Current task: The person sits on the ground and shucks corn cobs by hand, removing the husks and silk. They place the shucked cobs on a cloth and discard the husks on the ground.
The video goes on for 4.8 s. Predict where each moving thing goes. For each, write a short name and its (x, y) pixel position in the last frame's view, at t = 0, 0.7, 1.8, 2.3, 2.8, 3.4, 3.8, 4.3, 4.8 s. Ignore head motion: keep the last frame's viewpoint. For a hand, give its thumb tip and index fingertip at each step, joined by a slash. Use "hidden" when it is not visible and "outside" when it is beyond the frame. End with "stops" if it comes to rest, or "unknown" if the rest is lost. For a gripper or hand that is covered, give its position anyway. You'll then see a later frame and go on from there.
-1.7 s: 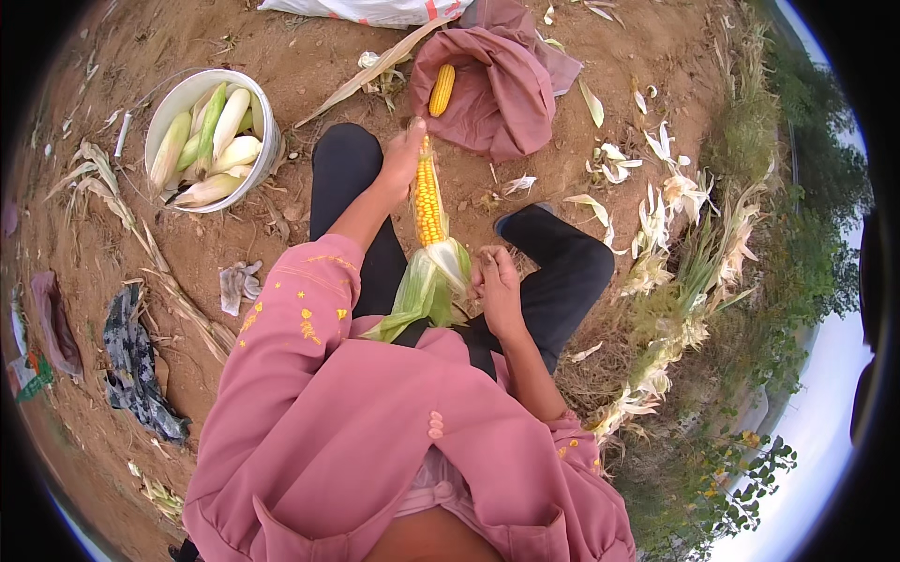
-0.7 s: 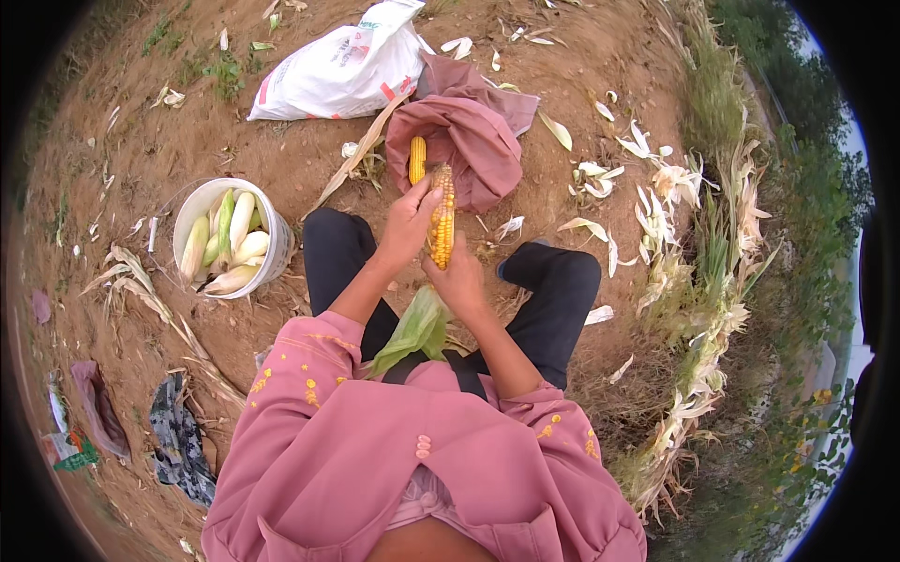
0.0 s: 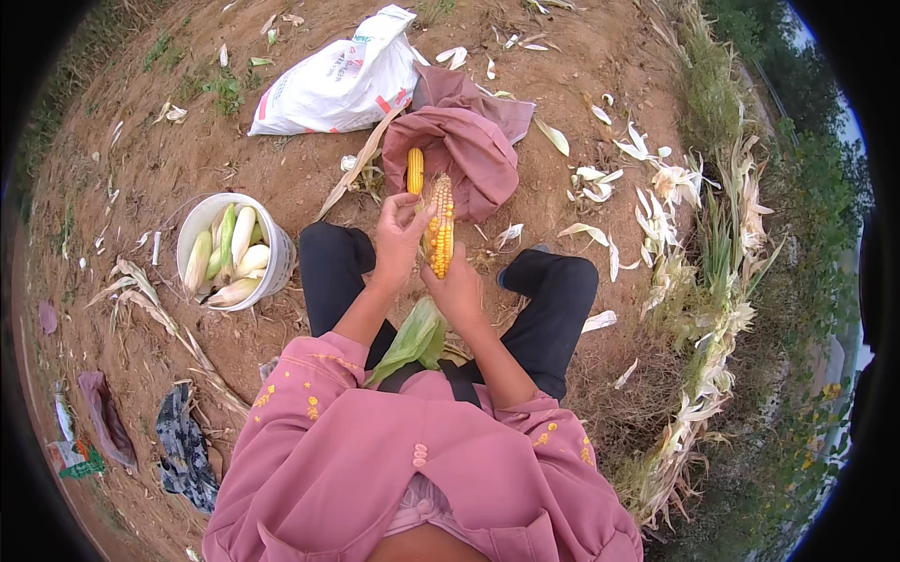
yellow corn cob with patchy kernels: (440, 228) (439, 234) (451, 242) (483, 244) (512, 222) (420, 285) (426, 297) (410, 325) (425, 331)
green corn husk: (415, 337) (417, 343) (433, 317) (435, 301) (458, 241) (453, 212) (452, 223) (446, 236) (451, 240)
left hand: (423, 205)/(425, 206) (430, 206)/(435, 199) (438, 219)/(448, 215) (419, 224)/(428, 230) (378, 244)/(376, 221) (433, 265)/(446, 248) (451, 295)/(447, 259) (459, 276)/(462, 288) (463, 269)/(470, 277)
right hand: (427, 267)/(451, 255) (425, 272)/(445, 259) (445, 242)/(461, 218) (516, 215)/(493, 219) (534, 193)/(532, 191) (445, 273)/(455, 261) (469, 216)/(468, 209) (466, 216)/(450, 217) (484, 209)/(474, 210)

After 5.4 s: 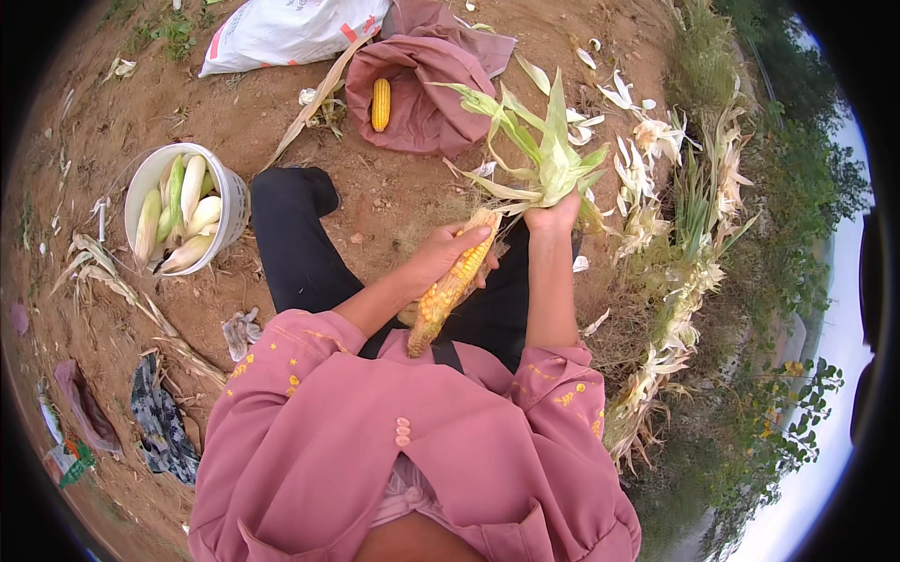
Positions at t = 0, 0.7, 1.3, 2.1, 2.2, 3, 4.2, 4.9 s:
yellow corn cob with patchy kernels: (450, 285) (422, 232) (376, 228) (371, 197) (370, 199) (376, 199) (367, 183) (366, 192)
green corn husk: (548, 157) (632, 376) stops
left hand: (488, 228)/(490, 240) (447, 227)/(436, 189) (396, 204)/(391, 182) (366, 165)/(383, 160) (367, 166)/(384, 161) (377, 172)/(391, 167) (364, 161)/(356, 155) (367, 165)/(351, 160)
right hand: (578, 173)/(560, 150) (517, 230)/(497, 226) (587, 179)/(582, 189) (417, 174)/(426, 165) (408, 167)/(418, 159) (399, 149)/(402, 150) (369, 202)/(391, 194) (378, 201)/(385, 200)

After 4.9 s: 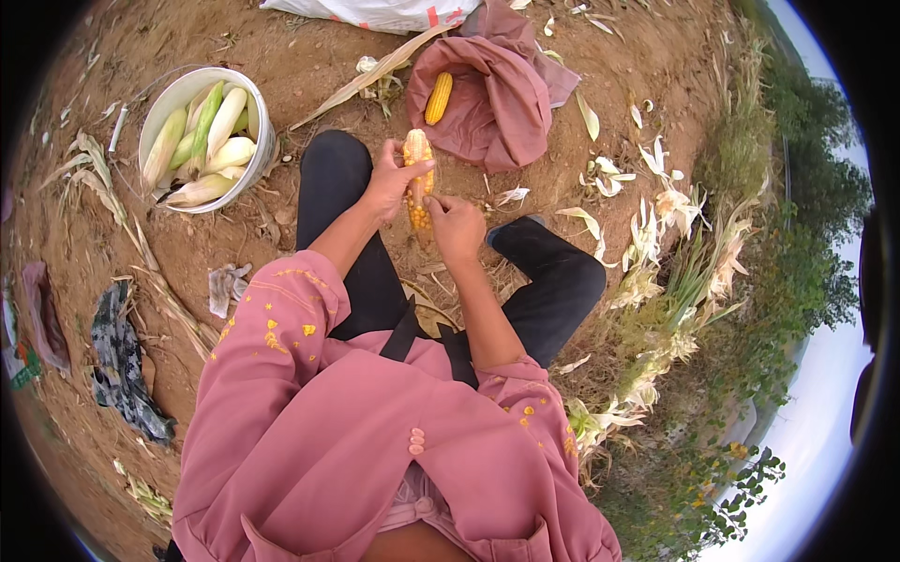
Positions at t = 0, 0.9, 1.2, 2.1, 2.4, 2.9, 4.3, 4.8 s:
left hand: (431, 161)/(412, 149) (418, 149)/(415, 146) (419, 151)/(419, 151) (417, 152)/(425, 151) (415, 153)/(420, 154) (425, 160)/(434, 163) (427, 159)/(437, 167) (424, 157)/(429, 162)
right hand: (429, 200)/(434, 201) (469, 232)/(486, 215) (424, 232)/(447, 230) (473, 227)/(483, 230) (422, 225)/(435, 231) (468, 203)/(483, 196) (447, 190)/(445, 190) (454, 200)/(454, 194)

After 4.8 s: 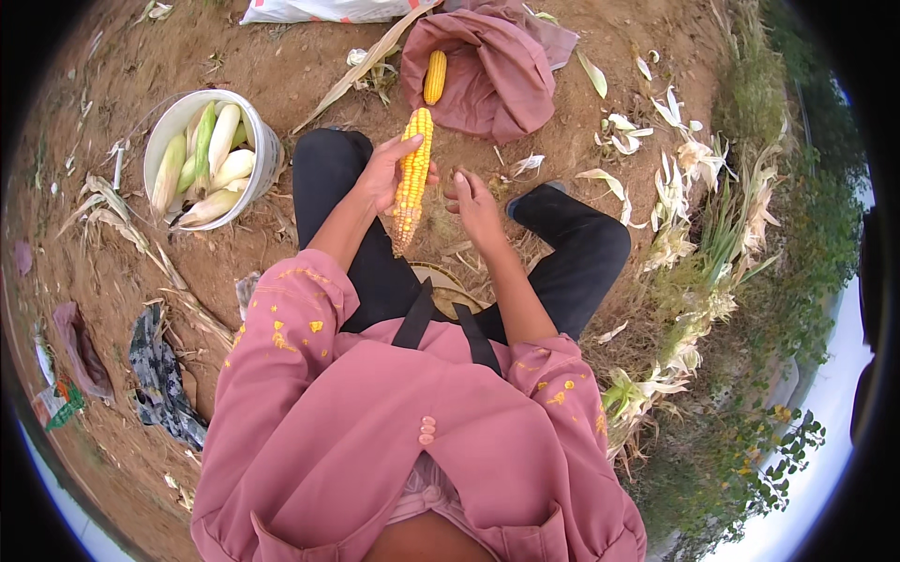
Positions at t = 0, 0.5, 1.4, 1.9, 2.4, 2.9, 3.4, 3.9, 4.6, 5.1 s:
yellow corn cob with patchy kernels: (412, 178) (412, 178) (412, 176) (414, 175) (411, 177) (415, 185) (431, 184) (442, 187) (430, 174) (441, 182)
left hand: (418, 137)/(426, 142) (412, 130)/(429, 137) (419, 136)/(427, 141) (410, 132)/(425, 140) (418, 134)/(429, 144) (427, 146)/(440, 157) (438, 136)/(467, 147) (444, 133)/(468, 143) (417, 114)/(453, 116) (433, 126)/(458, 133)
right hand: (459, 177)/(460, 170) (464, 188)/(471, 189) (444, 168)/(448, 175) (449, 167)/(460, 156) (477, 163)/(487, 159) (451, 146)/(450, 149) (503, 150)/(500, 140) (506, 167)/(497, 170) (469, 214)/(467, 231) (464, 212)/(465, 197)

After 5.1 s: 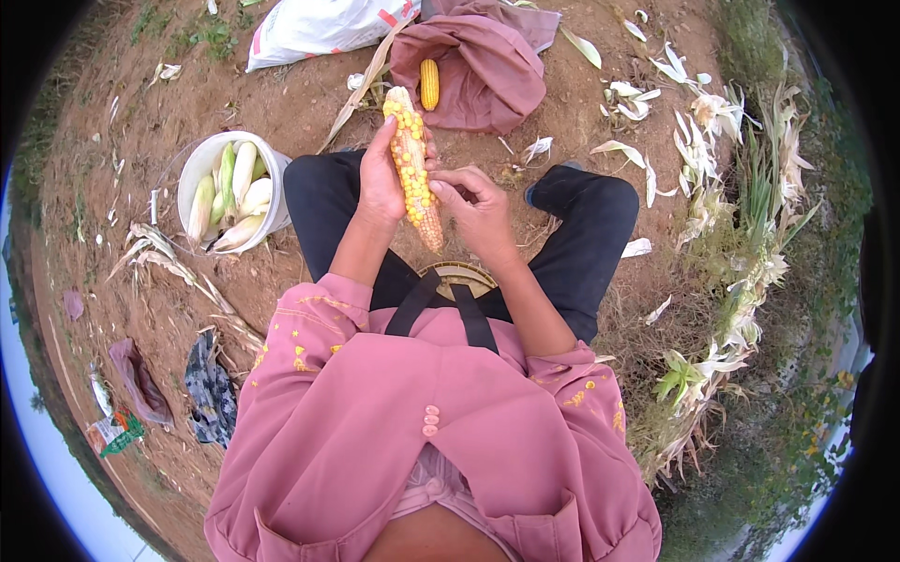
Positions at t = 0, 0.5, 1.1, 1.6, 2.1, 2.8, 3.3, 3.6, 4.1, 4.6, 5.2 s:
yellow corn cob with patchy kernels: (412, 167) (416, 166) (412, 158) (402, 159) (404, 146) (409, 156) (407, 162) (404, 162) (416, 172) stops
left hand: (391, 119)/(417, 120) (386, 125)/(408, 122) (402, 131)/(403, 129) (382, 132)/(379, 132) (383, 139)/(386, 125) (406, 148)/(401, 136) (401, 146)/(387, 140) (403, 146)/(384, 143) (409, 150)/(389, 147) (405, 150)/(397, 150) (396, 150)/(399, 148)
right hand: (435, 189)/(436, 176) (476, 180)/(482, 186) (443, 189)/(441, 179) (477, 179)/(483, 170) (456, 188)/(452, 178) (444, 182)/(451, 178) (474, 187)/(480, 174) (440, 200)/(447, 183) (467, 181)/(471, 179) (429, 213)/(437, 178) (450, 191)/(449, 185)

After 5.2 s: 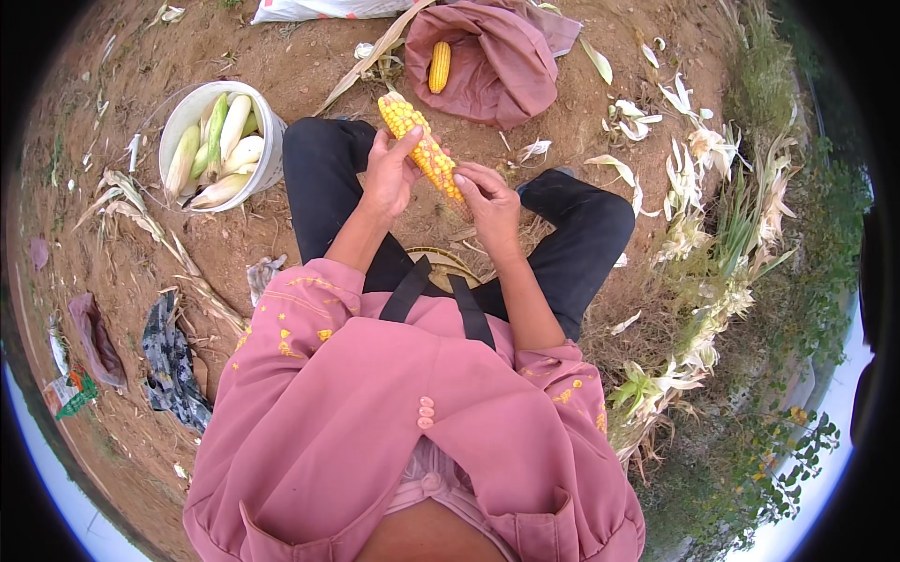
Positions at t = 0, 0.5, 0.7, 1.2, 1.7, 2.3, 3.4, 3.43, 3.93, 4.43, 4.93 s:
yellow corn cob with patchy kernels: (423, 152) (436, 167) (433, 168) (426, 178) (425, 181) (423, 184) (418, 187) (418, 187) (416, 184) (413, 173) (413, 167)
left hand: (415, 128)/(414, 126) (427, 141)/(437, 135) (424, 145)/(436, 139) (413, 145)/(442, 146) (415, 148)/(446, 149) (416, 144)/(450, 149) (415, 144)/(445, 148) (416, 144)/(445, 148) (413, 141)/(439, 145) (405, 136)/(419, 138) (413, 139)/(418, 132)
right hand: (461, 179)/(460, 173) (470, 155)/(467, 148) (456, 156)/(453, 154) (458, 159)/(463, 148) (447, 162)/(443, 155) (479, 157)/(480, 144) (463, 148)/(449, 156) (460, 148)/(446, 156) (470, 172)/(476, 184) (459, 183)/(461, 195) (425, 183)/(428, 179)

